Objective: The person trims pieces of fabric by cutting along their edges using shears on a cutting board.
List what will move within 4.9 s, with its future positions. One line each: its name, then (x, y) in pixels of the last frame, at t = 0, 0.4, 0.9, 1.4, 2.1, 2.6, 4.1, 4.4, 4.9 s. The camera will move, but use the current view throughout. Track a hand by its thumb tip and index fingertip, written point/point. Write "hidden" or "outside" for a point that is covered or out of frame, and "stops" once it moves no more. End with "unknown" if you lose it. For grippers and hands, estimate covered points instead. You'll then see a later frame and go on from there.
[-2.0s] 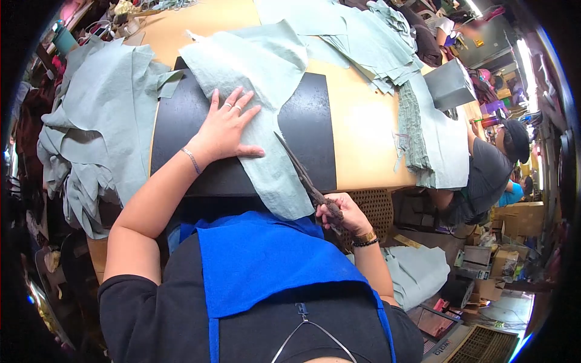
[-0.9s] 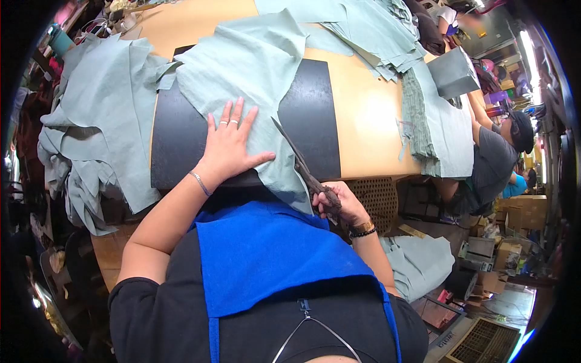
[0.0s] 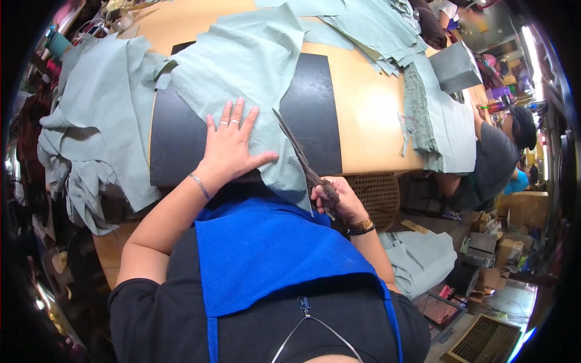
pale green fabric piece: (243, 83) (247, 72) (241, 80) (234, 88) (235, 94) hidden (227, 107) (229, 108) (230, 111)
left hand: (271, 152)/(254, 107) (255, 130)/(262, 84) unknown

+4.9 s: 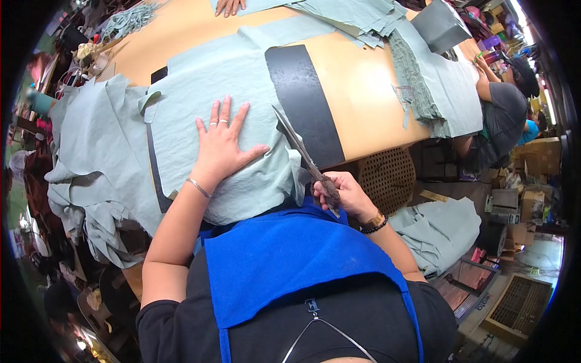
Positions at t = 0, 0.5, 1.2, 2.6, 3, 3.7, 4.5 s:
pale green fabric piece: (218, 125) (223, 127) hidden (230, 124) (232, 132) (234, 144) (242, 154)

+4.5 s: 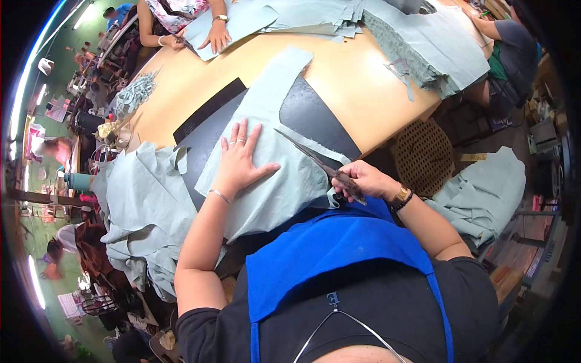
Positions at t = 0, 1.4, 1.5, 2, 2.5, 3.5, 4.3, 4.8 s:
large dark metal shears: (330, 171) (331, 170) (330, 169) (332, 167) (332, 167) (324, 165) stops
pale green fabric piece: (268, 177) (278, 183) (279, 183) (279, 178) (285, 177) (298, 182) stops
left hand: (278, 169)/(258, 126) (281, 158)/(261, 121) (283, 159)/(262, 123) (275, 145)/(264, 115) (288, 152)/(268, 122) (303, 163)/(277, 133) (312, 178)/(291, 144) (311, 186)/(295, 153)
right hand: (333, 183)/(335, 189) (335, 183)/(336, 190) (333, 181)/(337, 190) (335, 182)/(338, 188) (336, 182)/(334, 187) (329, 181)/(333, 189) (326, 176)/(328, 185) (324, 176)/(327, 187)

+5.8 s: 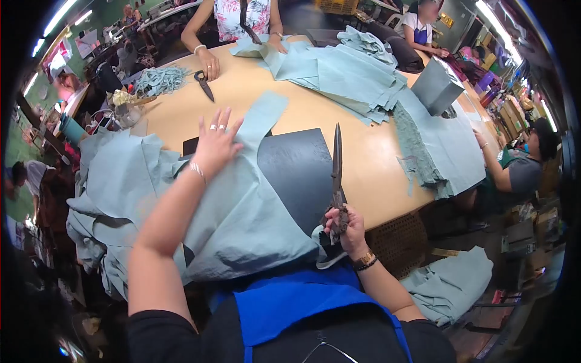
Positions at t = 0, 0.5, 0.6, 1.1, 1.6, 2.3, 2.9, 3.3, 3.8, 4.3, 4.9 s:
large dark metal shears: (337, 192) (340, 190) (342, 190) (341, 191) (354, 212) (340, 233) (337, 228) (339, 235) (341, 229) (342, 226) (342, 221)
pale green fabric piece: (238, 218) (268, 207) (275, 204) (215, 190) (211, 198) (221, 193) (219, 191) stops
left hand: (243, 147)/(241, 121) (237, 228)/(234, 210) (232, 218)/(241, 206) (219, 182)/(202, 156) (209, 190)/(202, 159) (302, 181)/(304, 169) (305, 200)/(304, 176) unknown
right hand: (332, 215)/(329, 215) (335, 214)/(333, 214) (335, 215)/(333, 214) (336, 213)/(332, 213) (358, 222)/(348, 232) (352, 248)/(340, 262) (339, 243)/(334, 249) (340, 251)/(336, 256) (340, 243)/(335, 247) (340, 237)/(336, 245) (341, 232)/(337, 242)

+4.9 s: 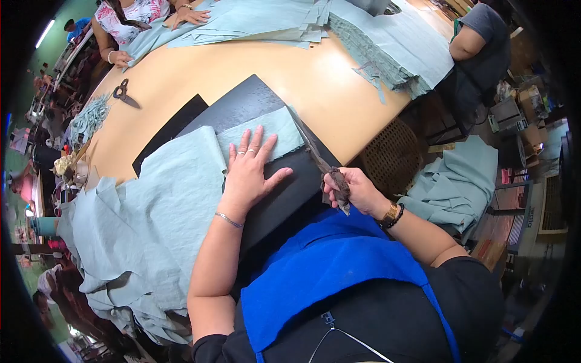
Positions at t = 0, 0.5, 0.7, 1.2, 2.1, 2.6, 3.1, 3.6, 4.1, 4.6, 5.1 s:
large dark metal shears: (321, 163) (322, 159) (329, 139) (314, 118) (301, 133) (370, 175) (365, 187) (366, 187) (371, 189) (360, 184) (353, 182)
pale green fabric piece: (180, 192) (179, 194) (182, 199) (189, 206) (160, 165) (167, 159) (179, 150) (180, 149) (182, 148) hidden hidden
left hand: (288, 172)/(272, 135) (291, 173)/(275, 137) (294, 168)/(285, 133) (206, 227)/(174, 215) (206, 162)/(187, 131) (284, 178)/(284, 171) (288, 184)/(258, 149) unknown
right hand: (325, 176)/(326, 188) (329, 170)/(328, 182) (338, 151)/(331, 160) (313, 137)/(310, 139) (301, 153)/(300, 155) (393, 190)/(387, 200) (393, 207)/(389, 210) (391, 209)/(390, 209) (394, 208)/(395, 209) (381, 205)/(382, 207) (375, 204)/(376, 205)

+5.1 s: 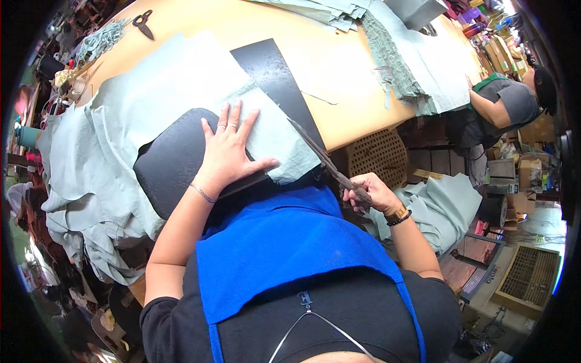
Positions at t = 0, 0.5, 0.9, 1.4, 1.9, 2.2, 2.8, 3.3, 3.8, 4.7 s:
large dark metal shears: (332, 169) (327, 165) (334, 169) (331, 169) (323, 163) (320, 160) (319, 157) (322, 157) (313, 152) (311, 153)
pale green fabric piece: hidden hidden hidden (182, 79) (186, 79) (191, 80) (196, 83) hidden hidden hidden
right hand: (347, 197)/(348, 198) (339, 186)/(339, 192) (346, 190)/(347, 195) (341, 189)/(342, 195) (334, 186)/(333, 190) (329, 181)/(328, 185) (326, 178)/(324, 183) (331, 173)/(330, 186) (320, 167)/(318, 181) (312, 171)/(308, 176)

